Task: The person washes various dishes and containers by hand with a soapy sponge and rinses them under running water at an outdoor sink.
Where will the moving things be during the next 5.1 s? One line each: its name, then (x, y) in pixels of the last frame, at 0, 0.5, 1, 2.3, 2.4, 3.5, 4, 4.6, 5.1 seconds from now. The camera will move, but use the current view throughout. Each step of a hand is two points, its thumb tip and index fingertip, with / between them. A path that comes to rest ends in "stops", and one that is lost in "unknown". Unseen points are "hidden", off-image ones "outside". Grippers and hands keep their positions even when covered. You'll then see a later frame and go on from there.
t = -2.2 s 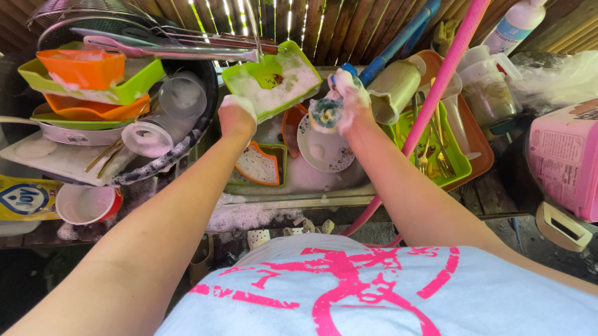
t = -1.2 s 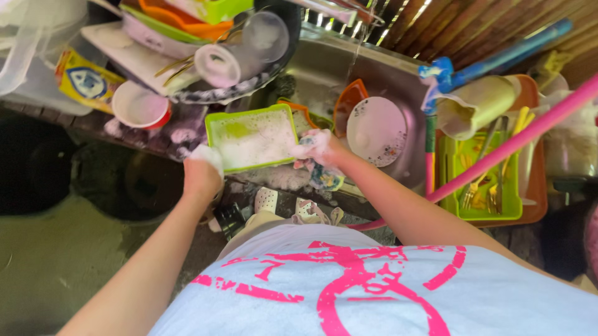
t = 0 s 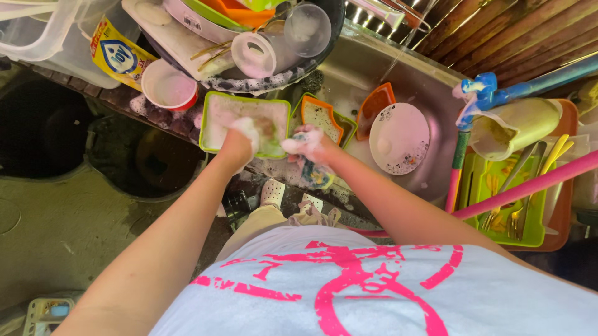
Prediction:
yellow and green sponge: (317, 174) (258, 118) (256, 117) (253, 117) (254, 117) (244, 112) stops
curved orange plastic dish: (320, 119) (320, 119) (322, 124) (322, 126) (322, 127) (350, 95) (369, 79) (376, 77) (386, 78)
left hand: (256, 132)/(257, 130) (257, 128)/(257, 105) (249, 136)/(254, 119) (247, 132)/(252, 126) (242, 134)/(252, 126) (343, 97)/(345, 91) (364, 78)/(365, 71) (368, 78)/(373, 74) (386, 55)/(395, 53)
right hand: (293, 146)/(293, 133) (285, 112)/(280, 102) (327, 149)/(342, 122) (310, 134)/(334, 98) (311, 126)/(335, 102) (491, 82)/(438, 78) (506, 74)/(472, 83) (392, 85)/(396, 77) (400, 86)/(403, 73)

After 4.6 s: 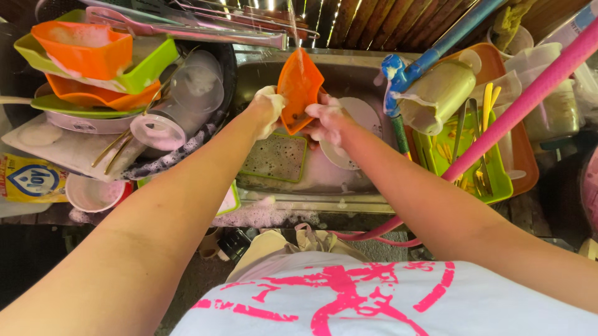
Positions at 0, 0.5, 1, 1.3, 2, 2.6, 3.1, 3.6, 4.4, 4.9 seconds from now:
curved orange plastic dish: (299, 91) (310, 86) (305, 90) (305, 60) (299, 68) (306, 73) (299, 75) (297, 76) (278, 134) (236, 169)
left hand: (286, 100)/(290, 94) (294, 71)/(302, 65) (298, 72)/(302, 67) (309, 97)/(322, 80) (302, 106)/(300, 86) (292, 117)/(301, 106) (293, 56)/(292, 64) (297, 78)/(295, 71) (230, 109)/(243, 116) (184, 215)/(190, 196)
right hand: (308, 103)/(311, 89) (317, 99)/(317, 82) (316, 97)/(315, 76) (315, 91)/(316, 67) (315, 100)/(309, 76) (311, 89)/(312, 92) (347, 45)/(333, 49) (387, 51)/(375, 47) (302, 136)/(296, 122) (259, 159)/(249, 150)

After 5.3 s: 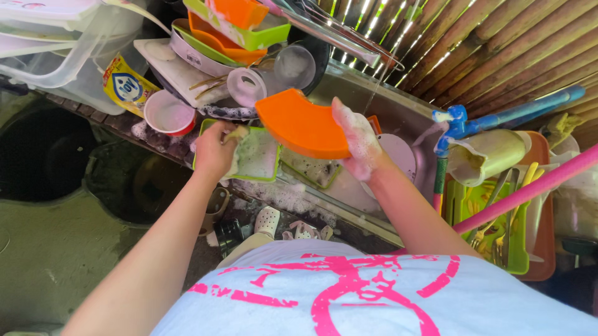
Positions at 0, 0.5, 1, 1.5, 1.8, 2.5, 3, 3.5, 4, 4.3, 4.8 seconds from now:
yellow and green sponge: (235, 138) (318, 87) (306, 101) (322, 132) (272, 89) (305, 116) (230, 62) (324, 66) (328, 54) (358, 63) (315, 49)
curved orange plastic dish: (303, 125) (285, 84) (296, 98) (281, 86) (294, 110) (308, 98) (288, 102) (333, 111) (335, 108) (313, 74) (328, 90)
left hand: (235, 140)/(233, 128) (317, 89)/(316, 53) (299, 73)/(294, 68) (314, 84)/(302, 81) (268, 38)/(258, 34) (280, 64)/(275, 63) (203, 11)/(225, 15) (335, 85)/(322, 49) (325, 73)/(318, 45) (347, 93)/(339, 59) (318, 26)/(313, 49)
right hand: (340, 103)/(315, 111) (332, 74)/(310, 79) (327, 72)/(308, 83) (334, 78)/(315, 90) (330, 84)/(305, 92) (339, 72)/(321, 88) (280, 119)/(298, 100) (325, 94)/(321, 79) (314, 108)/(317, 88) (332, 102)/(335, 71) (327, 135)/(352, 112)

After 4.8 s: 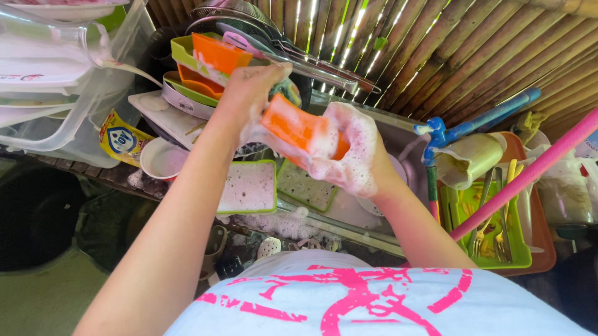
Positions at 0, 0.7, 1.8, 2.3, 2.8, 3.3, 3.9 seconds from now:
yellow and green sponge: (285, 91) (304, 101) (310, 95) (267, 87) (247, 127) (236, 116) (286, 98)
curved orange plastic dish: (301, 129) (311, 171) (297, 138) (308, 125) (300, 113) (278, 120) (293, 141)
left hand: (285, 71)/(284, 90) (298, 108)/(290, 85) (299, 94)/(295, 78) (274, 104)/(280, 81) (237, 76)/(249, 71) (226, 53)/(240, 61) (278, 92)/(279, 91)
right hand: (305, 170)/(326, 144) (284, 147)/(292, 121) (283, 154)/(286, 130) (306, 150)/(319, 125) (308, 148)/(325, 113) (297, 144)/(302, 106) (297, 160)/(288, 120)

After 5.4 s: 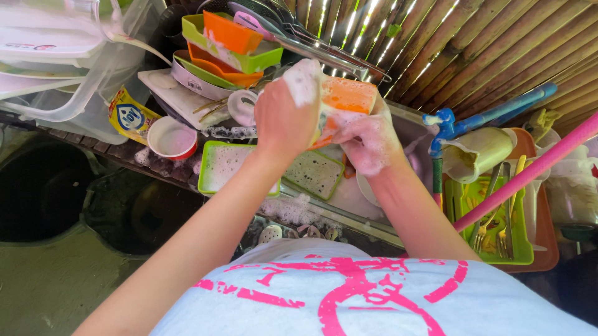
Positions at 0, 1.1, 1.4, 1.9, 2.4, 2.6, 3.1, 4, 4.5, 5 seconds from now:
yellow and green sponge: (316, 117) (283, 100) (276, 92) (360, 109) (361, 107) (308, 85) (333, 107) (355, 103) (320, 116) (326, 99)
curved orange plastic dish: (340, 105) (341, 89) (323, 121) (328, 70) (346, 71) (332, 102) (345, 89) (343, 78) (325, 109) (329, 99)
left hand: (318, 79)/(309, 84) (289, 54)/(296, 58) (299, 58)/(292, 74) (363, 114)/(359, 61) (357, 120)/(355, 66) (301, 62)/(303, 28) (318, 81)/(307, 70) (379, 108)/(359, 97) (343, 71)/(336, 62) (337, 68)/(330, 66)
right hand: (341, 133)/(343, 85) (360, 113)/(366, 68) (359, 90)/(315, 94) (361, 75)/(319, 64) (371, 69)/(339, 52) (353, 85)/(321, 71) (338, 97)/(305, 98) (375, 65)/(336, 65) (331, 91)/(326, 68) (342, 80)/(335, 57)

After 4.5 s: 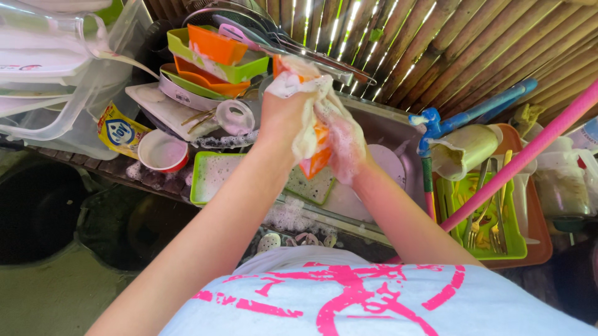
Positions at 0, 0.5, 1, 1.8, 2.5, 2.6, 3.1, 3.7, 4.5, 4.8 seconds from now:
yellow and green sponge: (306, 126) (311, 109) (321, 115) (323, 109) (342, 99) (333, 106) (354, 108) (350, 104) (353, 139) (352, 106)
curved orange plastic dish: (311, 119) (315, 109) (325, 104) (327, 108) (338, 79) (345, 98) (353, 68) (345, 66) (352, 99) (367, 95)
left hand: (327, 81)/(320, 73) (320, 79)/(313, 77) (330, 81)/(330, 80) (339, 85)/(329, 76) (365, 105)/(350, 89) (345, 75)/(329, 67) (369, 113)/(362, 105) (371, 116)/(361, 110) (356, 151)/(360, 143) (363, 96)/(361, 81)
right hand: (316, 102)/(310, 79) (326, 91)/(319, 67) (339, 88)/(331, 71) (344, 94)/(331, 84) (363, 67)/(338, 65) (363, 72)/(338, 63) (380, 56)/(355, 51) (369, 65)/(351, 57) (372, 70)/(349, 69) (389, 67)/(346, 76)

